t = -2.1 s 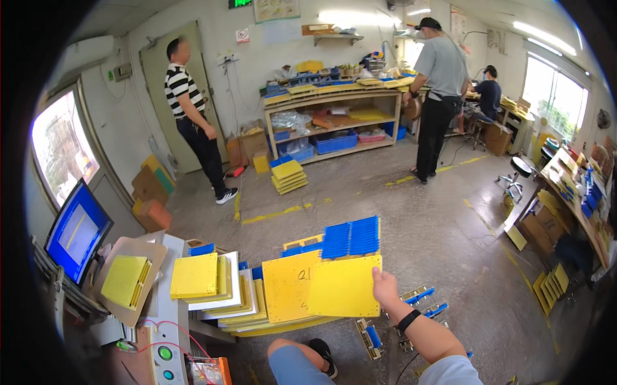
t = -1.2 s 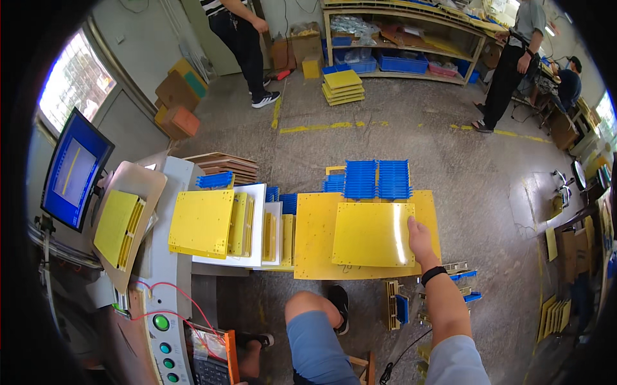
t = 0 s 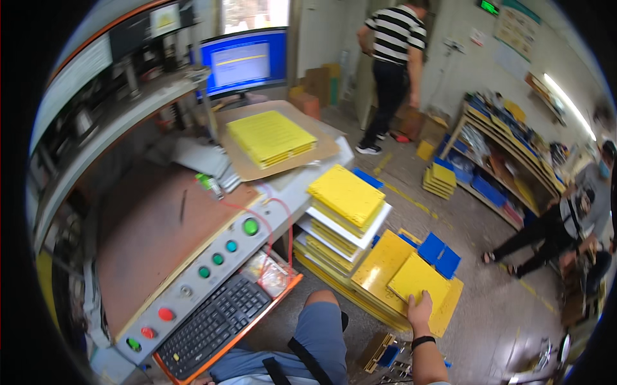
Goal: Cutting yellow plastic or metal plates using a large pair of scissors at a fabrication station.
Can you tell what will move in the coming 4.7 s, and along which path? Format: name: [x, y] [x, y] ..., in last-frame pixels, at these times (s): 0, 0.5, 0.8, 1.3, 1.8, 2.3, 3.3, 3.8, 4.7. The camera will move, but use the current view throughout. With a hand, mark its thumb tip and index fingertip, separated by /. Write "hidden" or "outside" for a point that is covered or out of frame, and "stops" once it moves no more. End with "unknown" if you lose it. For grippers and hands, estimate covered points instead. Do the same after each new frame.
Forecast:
left hand: outside/[210, 382] outside outside outside unknown
right hand: [409, 297]/[423, 291] [365, 333]/[374, 326] [359, 353]/[362, 350] [275, 303]/[277, 301] [210, 320]/[216, 319] [193, 340]/[201, 339] [169, 367]/[178, 364] outside [131, 381]/[131, 383]

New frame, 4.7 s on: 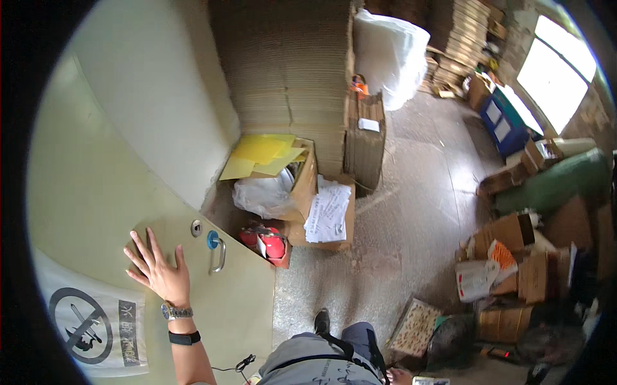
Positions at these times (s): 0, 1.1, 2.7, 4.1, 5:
pale green door with no-fire sign: [140, 260] [150, 336] stops
thin yellow plate with drilled holes: hidden hidden [267, 249] outside hidden
left hand: [172, 247]/[146, 229] [219, 256]/[186, 240] [282, 289]/[266, 298] outside unknown
right hand: [391, 374]/[391, 366] [332, 186]/[337, 188] [296, 229]/[293, 236] [220, 271]/[219, 251] [250, 358]/[251, 341]

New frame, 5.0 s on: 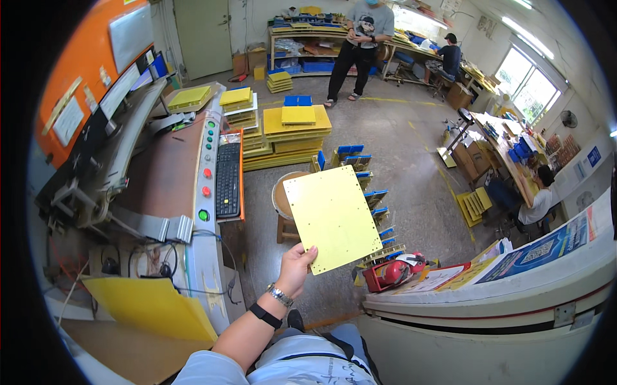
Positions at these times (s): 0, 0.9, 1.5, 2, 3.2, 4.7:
pale green door with no-fire sign: [472, 351] [427, 319] [406, 295] [432, 348] [485, 287] hidden
thin yellow plate with drilled holes: [333, 218] [340, 169] [327, 156] [309, 148] [398, 155] [421, 123]
left hand: [316, 247]/[322, 246] [322, 183]/[324, 185] [308, 168]/[312, 170] [289, 158]/[293, 160] [387, 164]/[384, 168] [415, 128]/[414, 130]
right hand: outside [393, 322]/[387, 329] [392, 316]/[386, 323] [376, 351]/[366, 353] [411, 184]/[408, 184] [456, 159]/[454, 163]

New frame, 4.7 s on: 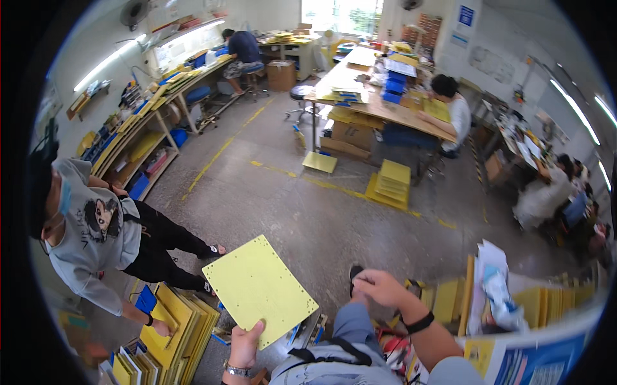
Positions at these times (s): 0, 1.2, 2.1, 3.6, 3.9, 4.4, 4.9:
thin yellow plate with drilled holes: [259, 290] [297, 128] [186, 108] [131, 124] [127, 123] [125, 121] [127, 115]
left hand: [261, 324]/[262, 317] [297, 143]/[299, 147] [191, 112]/[190, 115] [135, 121]/[134, 123] [132, 118]/[131, 122] [131, 116]/[130, 119] [133, 112]/[132, 115]
right hand: [356, 284]/[356, 287] [328, 140]/[327, 145] [214, 96]/[215, 100] [141, 102]/[142, 102] [139, 108]/[139, 108] [139, 111]/[140, 110] [137, 100]/[137, 101]

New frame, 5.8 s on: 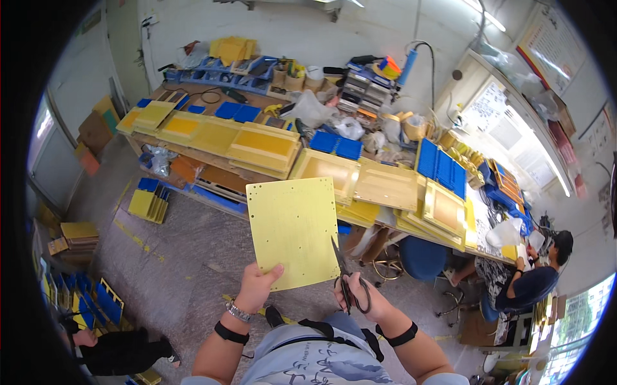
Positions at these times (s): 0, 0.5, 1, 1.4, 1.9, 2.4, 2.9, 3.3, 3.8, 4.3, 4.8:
thin yellow plate with drilled holes: [294, 233] [389, 256] [408, 259] [386, 259] [372, 261] [382, 258] [384, 261] [382, 261] [379, 266] [379, 269] [380, 274]
large dark scissors: [345, 275] [441, 284] [438, 283] [424, 284] [425, 285] [435, 284] [429, 284] [423, 285] [419, 288] [419, 291] [419, 293]
left hand: [282, 266]/[286, 262] [375, 285]/[373, 280] [395, 291]/[390, 286] [377, 294]/[373, 288] [368, 296]/[366, 292] [376, 291]/[373, 287] [376, 294]/[374, 288] [375, 293]/[373, 288] [373, 298]/[372, 293] [374, 295]/[371, 289] [376, 299]/[373, 294]
right hand: [354, 270]/[341, 295] [432, 283]/[426, 299] [432, 277]/[426, 298] [418, 279]/[417, 297] [413, 288]/[412, 297] [424, 286]/[419, 302] [419, 286]/[413, 301] [412, 287]/[406, 302] [408, 290]/[404, 304] stops

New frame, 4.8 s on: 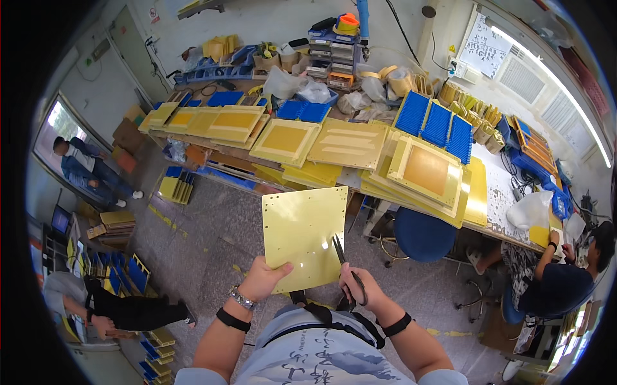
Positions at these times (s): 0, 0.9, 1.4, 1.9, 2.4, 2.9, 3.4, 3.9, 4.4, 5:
thin yellow plate with drilled holes: [305, 239] [305, 238] [303, 236] [311, 234] [313, 226] [336, 223] [354, 197] [361, 169] [359, 140] [352, 135]
large dark scissors: [346, 269] [348, 269] [349, 268] [349, 267] [350, 262] [372, 258] [385, 235] [386, 207] [384, 181] [376, 176]
left hand: [292, 265]/[296, 260] [295, 266]/[297, 258] [295, 263]/[298, 254] [293, 264]/[296, 257] [304, 258]/[307, 245] [324, 249]/[326, 242] [343, 225]/[347, 216] [341, 190]/[346, 185] [363, 189]/[366, 178] [350, 170]/[351, 164]
right hand: [344, 264]/[345, 288] [341, 267]/[344, 287] [348, 261]/[346, 284] [353, 255]/[345, 284] [347, 259]/[347, 280] [368, 256]/[367, 279] [380, 232]/[378, 255] [384, 201]/[385, 229] [390, 170]/[381, 198] [383, 163]/[364, 192]

